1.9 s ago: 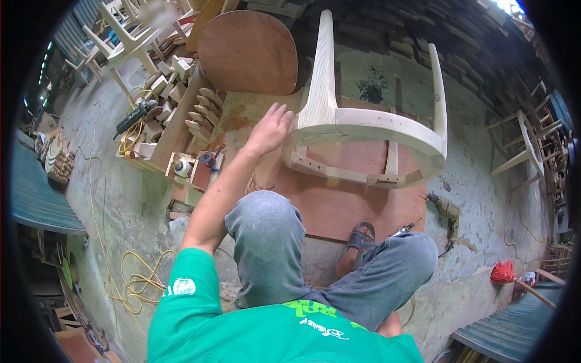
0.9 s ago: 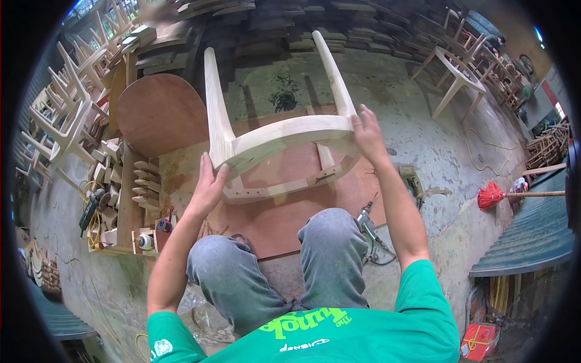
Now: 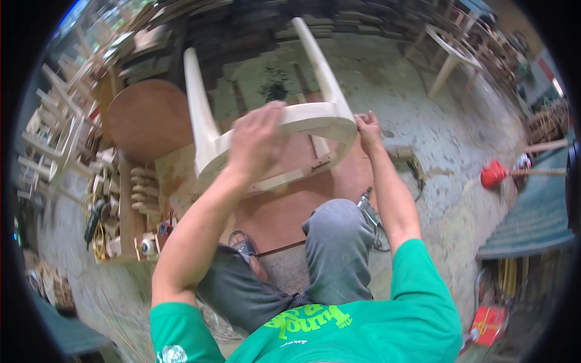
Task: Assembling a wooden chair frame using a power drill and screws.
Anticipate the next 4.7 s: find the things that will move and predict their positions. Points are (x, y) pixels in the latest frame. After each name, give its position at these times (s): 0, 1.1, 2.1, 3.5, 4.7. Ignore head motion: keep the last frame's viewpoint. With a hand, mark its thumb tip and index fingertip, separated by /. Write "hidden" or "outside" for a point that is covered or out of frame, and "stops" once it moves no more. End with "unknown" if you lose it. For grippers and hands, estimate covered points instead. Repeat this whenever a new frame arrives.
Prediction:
pale wooden chair frame: (292, 118) (267, 152) (284, 146) (286, 146) (267, 129)
left hand: (286, 138)/(283, 107) (213, 174)/(199, 152) (249, 174)/(222, 153) (209, 141)/(219, 157) (167, 147)/(183, 144)
right hand: (358, 114)/(367, 110) (326, 174)/(339, 156) (319, 149)/(333, 120) (333, 119)/(337, 123) (381, 121)/(364, 118)

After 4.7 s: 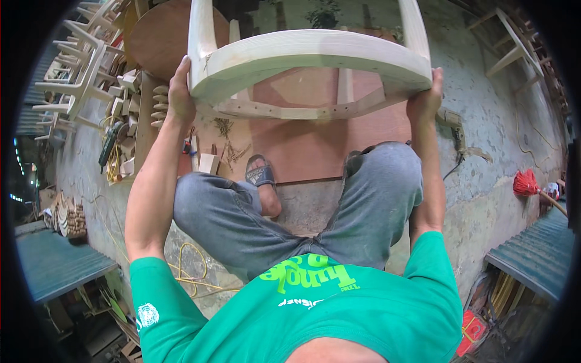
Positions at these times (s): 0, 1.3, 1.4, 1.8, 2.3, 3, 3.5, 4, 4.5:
pale wooden chair frame: (309, 53) (332, 43) stops
silver pneumatic screwdriver: hidden (402, 165) (401, 163) (424, 159) (413, 175) (379, 159) (381, 157) (382, 155) (374, 160)
left hand: (186, 60)/(207, 57) (176, 72)/(180, 69) (171, 98)/(176, 97) (234, 164)/(234, 162) (238, 160)/(235, 158) (285, 126)/(286, 125) (290, 123)/(289, 122) (290, 122)/(290, 121) (288, 124)/(282, 117)
right hand: (440, 73)/(422, 63) (402, 179)/(406, 167) (390, 170)/(394, 158) (415, 167)/(420, 161) (400, 182)/(403, 177) (364, 166)/(365, 161) (362, 165)/(363, 155) stops

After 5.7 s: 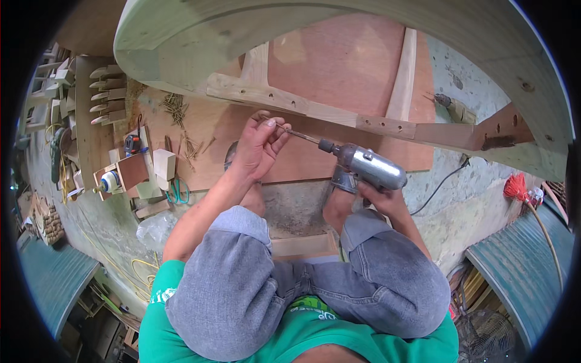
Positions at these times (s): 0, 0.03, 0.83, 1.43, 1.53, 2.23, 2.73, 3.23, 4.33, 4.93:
pale wooden chair frame: (363, 7) (363, 7) (363, 7) (363, 7) (354, 12) (340, 30) (349, 32) (349, 31) (330, 35) (321, 35)
silver pneumatic screwdriver: (372, 167) (374, 167) (382, 159) (370, 120) (365, 113) (360, 114) (361, 117) (359, 113) (359, 122) (351, 106)
long brass screw: (280, 127) (282, 127) (289, 104) (277, 97) (276, 98) stops
left hand: (270, 123)/(268, 116) (272, 123)/(269, 116) (286, 106)/(295, 105) (213, 109)/(220, 108) (175, 91)/(175, 80) (207, 79)/(180, 42) (206, 79)/(180, 44) (204, 80)/(185, 46) (204, 82)/(186, 49) (201, 83)/(188, 55)
right hand: (360, 185)/(360, 170) (361, 185)/(362, 170) (361, 172)/(362, 156) (359, 140)/(362, 124) (354, 137)/(356, 122) (340, 134)/(337, 113) (339, 135)/(338, 117) (337, 134)/(336, 115) (334, 141)/(335, 125) (337, 126)/(331, 103)

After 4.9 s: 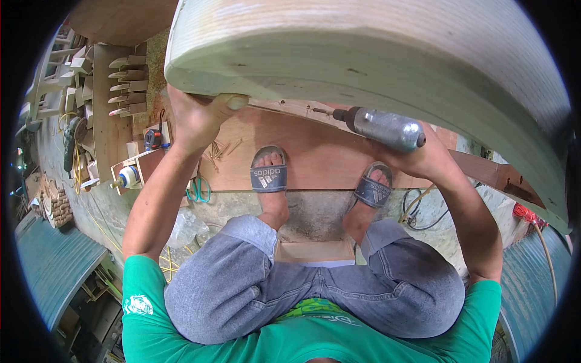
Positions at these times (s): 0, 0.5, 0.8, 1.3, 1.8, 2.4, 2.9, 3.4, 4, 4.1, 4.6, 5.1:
pale wooden chair frame: (377, 64) (387, 61) (387, 62) (392, 59) (394, 61) (397, 32) stops
silver pneumatic screwdriver: (388, 128) (391, 141) (392, 147) (395, 128) (395, 129) (402, 131) (408, 130) (395, 134) (405, 131) (407, 134) (425, 171) (404, 178)
long brass screw: (311, 109) (311, 109) (311, 109) (311, 108) (312, 109) (314, 109) (317, 108) (307, 110) (313, 109) (311, 110) (331, 128) (253, 147)
left hand: (249, 97)/(230, 61) (253, 94)/(217, 48) (256, 98)/(217, 50) (257, 97)/(220, 46) (261, 96)/(223, 49) (190, 98)/(193, 96) (304, 127)/(319, 138) (304, 129)/(318, 134) (310, 127)/(326, 131) (309, 123)/(327, 127) (329, 121)/(338, 121) (256, 157)/(252, 158)
right hand: (372, 146)/(369, 123) (367, 157)/(367, 137) (365, 156)/(369, 154) (371, 146)/(373, 131) (375, 148)/(373, 124) (384, 152)/(385, 136) (389, 150)/(392, 136) (377, 151)/(387, 128) (389, 146)/(393, 120) (393, 152)/(394, 125) (416, 194)/(414, 156) (393, 192)/(396, 168)

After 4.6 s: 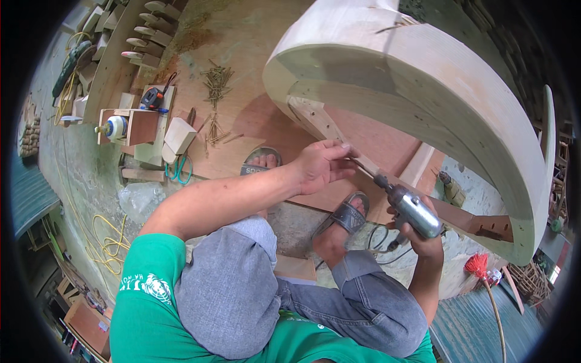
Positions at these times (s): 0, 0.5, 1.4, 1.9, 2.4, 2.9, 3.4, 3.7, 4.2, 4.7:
pale wooden chair frame: (427, 91) (427, 91) (427, 91) (427, 91) (427, 91) (427, 91) (427, 91) (439, 100) (428, 98) (432, 102)
silver pneumatic screwdriver: (415, 211) (392, 214) (361, 211) (379, 228) (381, 225) (377, 213) (398, 181) (404, 170) (405, 165) (391, 161)
long brass screw: (345, 152) (253, 144) (257, 135) stops
long brass screw: hidden hidden hidden (317, 147) (328, 144) (339, 145) (355, 145) (356, 145) (350, 141) hidden
left hand: (345, 145)/(352, 148) (253, 154)/(247, 154) (252, 123)/(251, 121) (316, 147)/(320, 148) (330, 148)/(335, 153) (338, 148)/(342, 153) (290, 130)/(294, 137) (229, 37)/(265, 33) (246, 35)/(291, 32) (249, 35)/(291, 31)
right hand: (404, 228)/(408, 197) (381, 223)/(385, 203) (348, 224)/(358, 205) (365, 236)/(367, 216) (365, 235)/(373, 213) (361, 221)/(373, 207) (388, 189)/(391, 177) (388, 181)/(388, 164) (386, 176)/(385, 167) (372, 171)/(372, 157)

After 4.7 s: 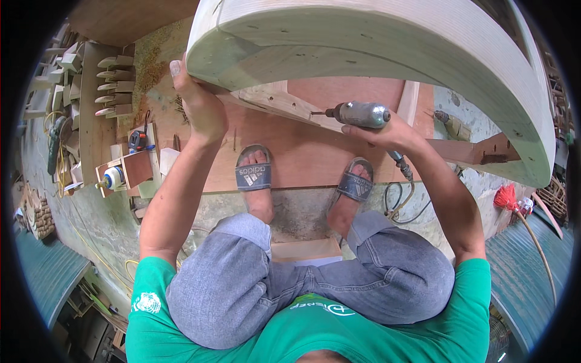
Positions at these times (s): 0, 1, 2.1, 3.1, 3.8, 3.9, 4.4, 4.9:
silver pneumatic screwdriver: (363, 114) (363, 118) (377, 118) (383, 166) (373, 178) (366, 179) (376, 186) (382, 183)
long brass screw: hidden hidden hidden hidden hidden (230, 135) (284, 138) (297, 133)
left hand: (170, 63)/(209, 40) (171, 58)/(213, 42) (188, 125)/(186, 115) (209, 136)/(207, 129) (228, 141)/(223, 141) (227, 142)/(221, 142) (274, 128)/(277, 128) (290, 126)/(295, 129)
right hand: (346, 131)/(343, 118) (349, 134)/(345, 116) (362, 135)/(362, 118) (370, 175)/(371, 159) (360, 194)/(363, 170) (355, 195)/(361, 168) (355, 206)/(358, 176) (368, 198)/(374, 171)

